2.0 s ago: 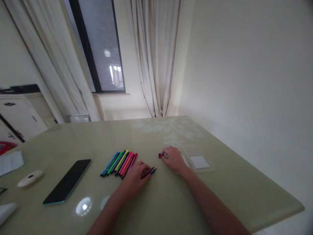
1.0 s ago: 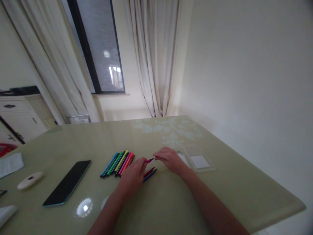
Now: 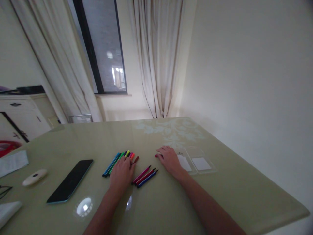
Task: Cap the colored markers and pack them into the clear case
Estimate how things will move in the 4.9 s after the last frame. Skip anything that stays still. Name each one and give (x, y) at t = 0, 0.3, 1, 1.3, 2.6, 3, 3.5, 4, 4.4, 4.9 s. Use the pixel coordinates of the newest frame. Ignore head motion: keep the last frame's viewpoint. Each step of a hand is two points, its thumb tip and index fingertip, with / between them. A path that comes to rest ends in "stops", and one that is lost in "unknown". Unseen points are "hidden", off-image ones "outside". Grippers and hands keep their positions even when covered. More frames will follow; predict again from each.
brown marker: (134, 163) (146, 164) (141, 167) (143, 170) (141, 173) stops
orange marker: (133, 157) (133, 157) (133, 157) (133, 157) (133, 157) (131, 156) (136, 163) (148, 164) (137, 165) (139, 170)
magenta marker cap: (156, 156) hidden hidden hidden (161, 150) stops
brown marker cap: hidden hidden (156, 159) (156, 158) (160, 152) stops
orange marker cap: hidden hidden hidden hidden hidden hidden hidden hidden (167, 151) (161, 157)
left hand: (133, 163)/(132, 165) (147, 163)/(147, 165) (143, 166)/(142, 168) (143, 164)/(143, 168) (139, 160)/(139, 165) (133, 159)/(133, 160) (134, 163)/(135, 164) (149, 162)/(149, 165) (138, 163)/(138, 165) (128, 161)/(126, 163)
right hand: (157, 154)/(156, 152) (149, 163)/(146, 161) (156, 158)/(155, 159) (156, 157)/(156, 158) (163, 149)/(162, 151) (163, 157)/(161, 157) (155, 156)/(154, 152) (151, 162)/(148, 162) (166, 150)/(164, 149) (160, 156)/(160, 156)

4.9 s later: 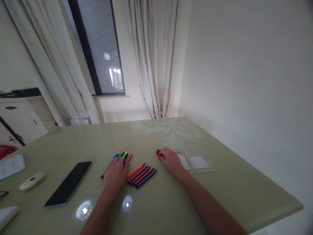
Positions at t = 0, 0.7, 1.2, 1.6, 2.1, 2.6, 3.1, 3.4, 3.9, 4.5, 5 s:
pink marker: (129, 159) (135, 159) (136, 166) (135, 169) stops
black marker: (123, 163) (123, 163) (123, 163) (127, 157) (137, 159) (144, 162) (144, 162) (126, 158) (135, 164) (133, 167) (133, 167)
yellow marker: (125, 155) (125, 155) (125, 155) (125, 155) (125, 155) (125, 155) (125, 155) (125, 155) (125, 155) (132, 152) (137, 154)
pink marker cap: hidden (168, 147) (164, 153) (162, 159) hidden hidden hidden (160, 160) stops
black marker cap: hidden hidden hidden hidden hidden hidden hidden (168, 145) (153, 148) hidden hidden
left hand: (127, 162)/(125, 164) (135, 159)/(137, 160) (138, 163)/(138, 165) (127, 160)/(127, 160) (136, 161)/(137, 160) (144, 164)/(147, 162) (145, 163)/(148, 163) (135, 157)/(131, 161) (135, 162)/(135, 165) (129, 159)/(128, 160) (137, 159)/(138, 162)
right hand: (159, 156)/(159, 156) (166, 147)/(163, 148) (163, 152)/(162, 153) (161, 157)/(161, 158) (155, 157)/(153, 150) (151, 161)/(150, 160) (151, 161)/(149, 161) (168, 146)/(165, 146) (152, 147)/(153, 147) (143, 151)/(142, 146) (139, 156)/(136, 158)

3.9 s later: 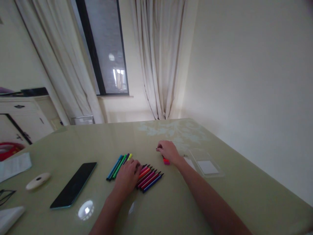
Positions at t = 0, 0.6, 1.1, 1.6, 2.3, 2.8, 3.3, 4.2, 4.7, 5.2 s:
yellow marker: (129, 158) (141, 155) (147, 158) (138, 159) (137, 169) stops
purple marker: (121, 168) (121, 168) (121, 168) (124, 166) (129, 163) (139, 161) (136, 167) stops
bright green marker: (120, 166) (120, 166) (120, 166) (120, 166) (120, 166) (120, 166) (128, 157) (144, 160) (134, 161) (132, 165)
yellow marker cap: hidden hidden hidden (160, 144) (158, 153) (158, 155) (158, 155) (158, 155) (158, 155) hidden
purple marker cap: hidden hidden hidden hidden hidden (150, 149) (157, 153) (158, 155) (159, 157) hidden
bright green marker cap: hidden hidden hidden hidden hidden hidden hidden (145, 158) (157, 143) (158, 156)
left hand: (140, 164)/(140, 167) (134, 160)/(133, 162) (143, 161)/(143, 164) (136, 160)/(136, 163) (127, 164)/(125, 166) (136, 160)/(137, 165) (125, 160)/(125, 161) (141, 161)/(142, 164) (135, 159)/(136, 165) (131, 165)/(133, 166)
right hand: (157, 149)/(158, 149) (148, 153)/(147, 147) (145, 158)/(142, 160) (157, 148)/(158, 148) (158, 155)/(157, 154) (151, 151)/(148, 152) (158, 156)/(156, 156) (145, 158)/(145, 159) (156, 146)/(154, 147) (159, 156)/(158, 155)

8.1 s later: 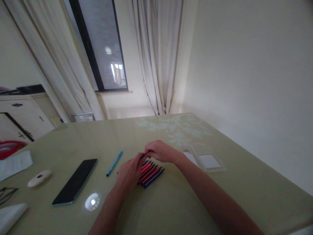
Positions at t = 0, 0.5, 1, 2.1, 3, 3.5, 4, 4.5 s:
dark green marker: (142, 157) (144, 157) (144, 157) (129, 157) (129, 164) stops
light blue marker: (114, 164) (114, 164) (114, 164) (114, 164) (120, 160) (142, 157) (125, 154) (124, 163)
light blue marker cap: hidden hidden hidden hidden hidden hidden (149, 144) (167, 151)
left hand: (144, 158)/(145, 157) (144, 158)/(145, 157) (143, 158)/(144, 157) (129, 157)/(130, 154) (117, 161)/(115, 161) (144, 157)/(143, 157) (135, 154)/(129, 153) (126, 159)/(127, 161)
right hand: (147, 154)/(146, 157) (147, 155)/(146, 158) (146, 156)/(145, 157) (163, 154)/(160, 155) (159, 152)/(161, 152) (145, 156)/(144, 157) (148, 146)/(147, 145) (170, 151)/(166, 149)

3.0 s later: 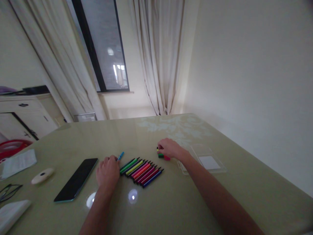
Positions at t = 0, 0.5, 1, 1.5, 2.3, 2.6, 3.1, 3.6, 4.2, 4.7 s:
dark blue marker: (153, 178) (153, 178) (153, 178) (153, 178) (153, 178) (155, 176) (152, 170) (149, 169) (147, 171) (153, 170)
dark red marker: (151, 176) (151, 176) (151, 176) (151, 176) (153, 175) (153, 175) (150, 169) (148, 168) stops
magenta marker: (148, 174) (148, 174) (148, 174) (148, 174) (152, 172) (151, 172) (149, 168) (146, 167) stops
brown marker: (146, 173) (146, 173) (146, 173) (146, 173) (148, 170) (149, 169) (147, 165) (145, 164) (141, 166) (141, 166)
orange marker: (142, 171) (142, 171) (142, 171) (142, 171) (146, 170) (148, 169) (146, 164) (144, 163) (140, 165) (140, 165)
pink marker: (140, 169) (140, 169) (140, 169) (140, 169) (144, 166) (146, 165) (144, 162) (143, 160) (138, 164) (138, 164)
black marker: (138, 168) (138, 168) (138, 168) (138, 168) (143, 165) (145, 164) (144, 160) (143, 158) (137, 163) (137, 163)
yellow marker: (135, 167) (135, 167) (135, 167) (135, 167) (142, 163) (140, 165) (138, 163) (140, 159) (136, 161) (136, 161)
purple marker: (133, 166) (133, 166) (133, 166) (133, 166) (135, 165) (136, 165) (137, 160) (136, 159) hidden hidden
bright green marker: (131, 165) (131, 165) (131, 165) (131, 165) (130, 166) (130, 166) (131, 162) (130, 159) stops
dark green marker: (127, 165) (127, 165) (127, 165) (127, 165) (125, 168) (124, 169) (127, 163) (127, 159) (128, 158) (129, 157)
light blue marker: (118, 159) (138, 157) (123, 154) (123, 163) (114, 177) (119, 174) (118, 169) (121, 162) stops
clear plastic case: (202, 159) (202, 159) (202, 159) (202, 159) (202, 159) (200, 160) (193, 158) (194, 156) (200, 156) (200, 156)
light blue marker cap: hidden hidden (149, 144) (167, 151) (160, 159) stops
left hand: (117, 160)/(116, 161) (143, 157)/(143, 158) (135, 154)/(129, 153) (126, 159)/(127, 160) (149, 164)/(136, 154) (157, 174)/(141, 158) (153, 169)/(140, 154) (151, 171)/(142, 152) (132, 155)/(128, 152) (152, 171)/(150, 170)
right hand: (159, 153)/(160, 152) (144, 156)/(144, 157) (148, 147)/(147, 146) (170, 152)/(165, 150) (173, 149)/(172, 149) (187, 150)/(188, 149) (178, 150)/(177, 151) (184, 151)/(181, 151) (168, 154)/(163, 151) (170, 153)/(170, 153)

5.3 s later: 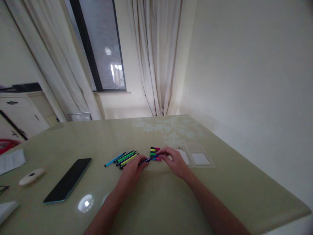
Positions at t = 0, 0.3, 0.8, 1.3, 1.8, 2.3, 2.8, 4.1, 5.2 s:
dark blue marker: (145, 161) (146, 162) (149, 168) (158, 187) stops
light blue marker: (115, 159) (115, 159) (115, 159) (115, 159) (116, 158) (115, 153) (142, 159) (154, 182) (154, 182)
left hand: (146, 162)/(148, 162) (148, 163)/(149, 163) (151, 167)/(152, 168) (161, 191)/(161, 189) (111, 160)/(112, 160) (113, 154)/(115, 154) (138, 159)/(143, 157) (139, 160)/(140, 162) (131, 161)/(131, 164)
right hand: (159, 155)/(157, 154) (157, 159)/(154, 157) (162, 151)/(158, 152) (155, 162)/(152, 161) (154, 163)/(155, 161) (158, 155)/(157, 154) (159, 154)/(155, 152) (160, 162)/(159, 162) (159, 162)/(159, 162)

